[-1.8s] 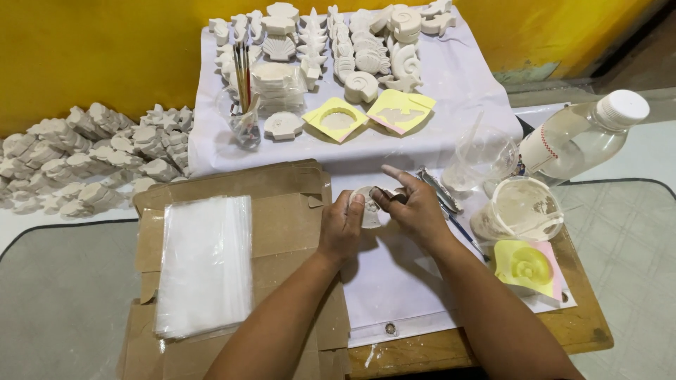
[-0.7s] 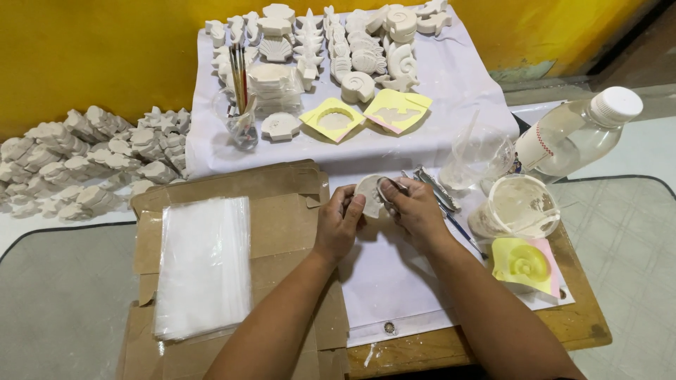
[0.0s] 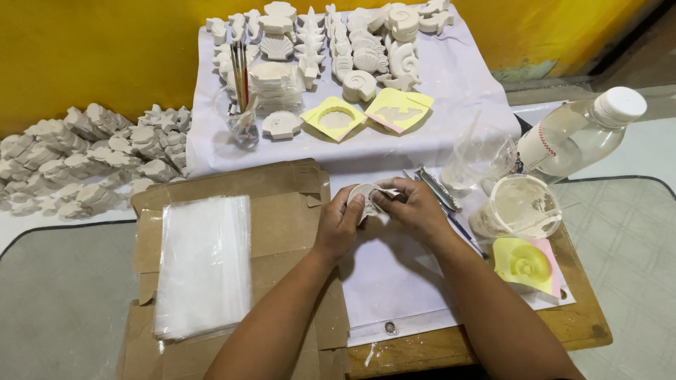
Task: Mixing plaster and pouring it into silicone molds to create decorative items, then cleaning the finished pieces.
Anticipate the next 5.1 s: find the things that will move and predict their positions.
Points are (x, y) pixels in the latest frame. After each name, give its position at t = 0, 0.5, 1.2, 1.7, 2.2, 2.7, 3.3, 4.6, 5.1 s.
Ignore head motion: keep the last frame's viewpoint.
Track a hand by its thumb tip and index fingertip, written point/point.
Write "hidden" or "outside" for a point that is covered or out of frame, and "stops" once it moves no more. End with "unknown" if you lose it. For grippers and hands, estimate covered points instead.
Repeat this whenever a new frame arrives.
small folded sandpaper piece: (383, 195) (382, 209) (378, 202) (382, 206) (384, 199) (384, 200) (382, 206) (380, 200) (386, 196)
left hand: (360, 196)/(367, 189) (361, 199)/(370, 196) (362, 194)/(363, 214) (366, 200)/(365, 221) (365, 198)/(364, 198) (366, 202)/(370, 196) (360, 201)/(369, 193) (361, 198)/(371, 197) (360, 201)/(371, 204)
right hand: (373, 196)/(371, 188) (370, 219)/(367, 205) (368, 198)/(370, 203) (374, 212)/(372, 210) (375, 188)/(371, 201) (374, 205)/(372, 196) (369, 212)/(375, 218) (370, 217)/(367, 200) (377, 200)/(375, 181)

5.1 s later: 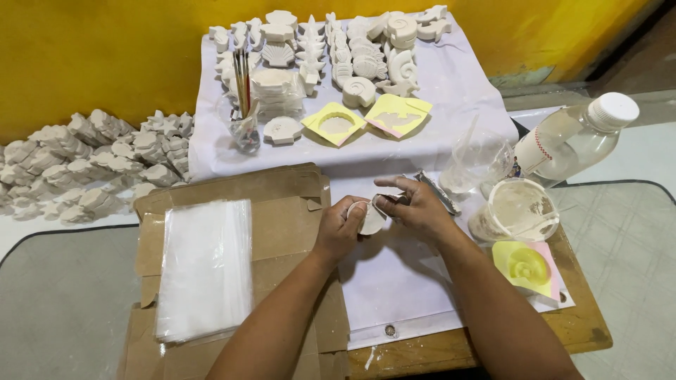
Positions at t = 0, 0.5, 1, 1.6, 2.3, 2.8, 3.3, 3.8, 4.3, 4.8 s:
white plaster spiral shell: (367, 216) (367, 207) (358, 200) (366, 211) (369, 224) (367, 221) (369, 224) (368, 221) (374, 194) (365, 199)
small folded sandpaper piece: (386, 198) (389, 197) (383, 198) (383, 207) (383, 205) (380, 217) (379, 212) (379, 208) (390, 197) (389, 191)
left hand: (360, 204)/(370, 207) (363, 200)/(370, 199) (362, 199)/(362, 190) (360, 205)/(367, 190) (359, 201)/(374, 203) (355, 201)/(372, 201) (354, 200)/(373, 201) (354, 199)/(372, 200) (361, 201)/(363, 186) (360, 200)/(370, 195)
right hand: (377, 203)/(375, 184) (380, 190)/(380, 200) (370, 206)/(372, 197) (372, 216)/(374, 215) (374, 213)/(375, 215) (368, 231)/(366, 222) (369, 221)/(367, 214) (365, 217)/(365, 210) (380, 186)/(387, 206) (378, 191)/(379, 191)

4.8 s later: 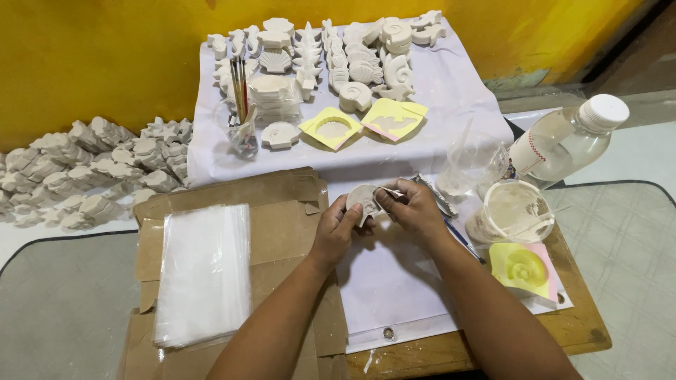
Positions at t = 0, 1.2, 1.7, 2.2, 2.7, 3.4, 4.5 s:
small folded sandpaper piece: (388, 194) (390, 198) (386, 197) (382, 205) (377, 213) (383, 204) (377, 213)
left hand: (358, 204)/(368, 198) (374, 212)/(365, 206) (368, 208)/(368, 211) (364, 205)/(364, 213) (356, 201)/(363, 197) (362, 202)/(366, 200) (352, 200)/(358, 197)
right hand: (376, 194)/(378, 195) (379, 188)/(380, 208) (375, 196)/(375, 192) (371, 203)/(372, 212) (365, 219)/(369, 218) (365, 203)/(368, 196) (361, 222)/(365, 205)

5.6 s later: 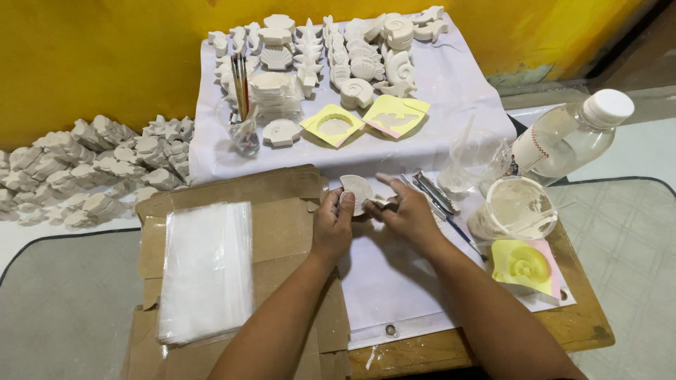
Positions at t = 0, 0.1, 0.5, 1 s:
small folded sandpaper piece: (380, 202) (407, 181) (396, 188) (393, 194)
right hand: (365, 208)/(374, 176) (391, 181)/(400, 162) (389, 188)/(387, 184) (396, 200)/(382, 190)

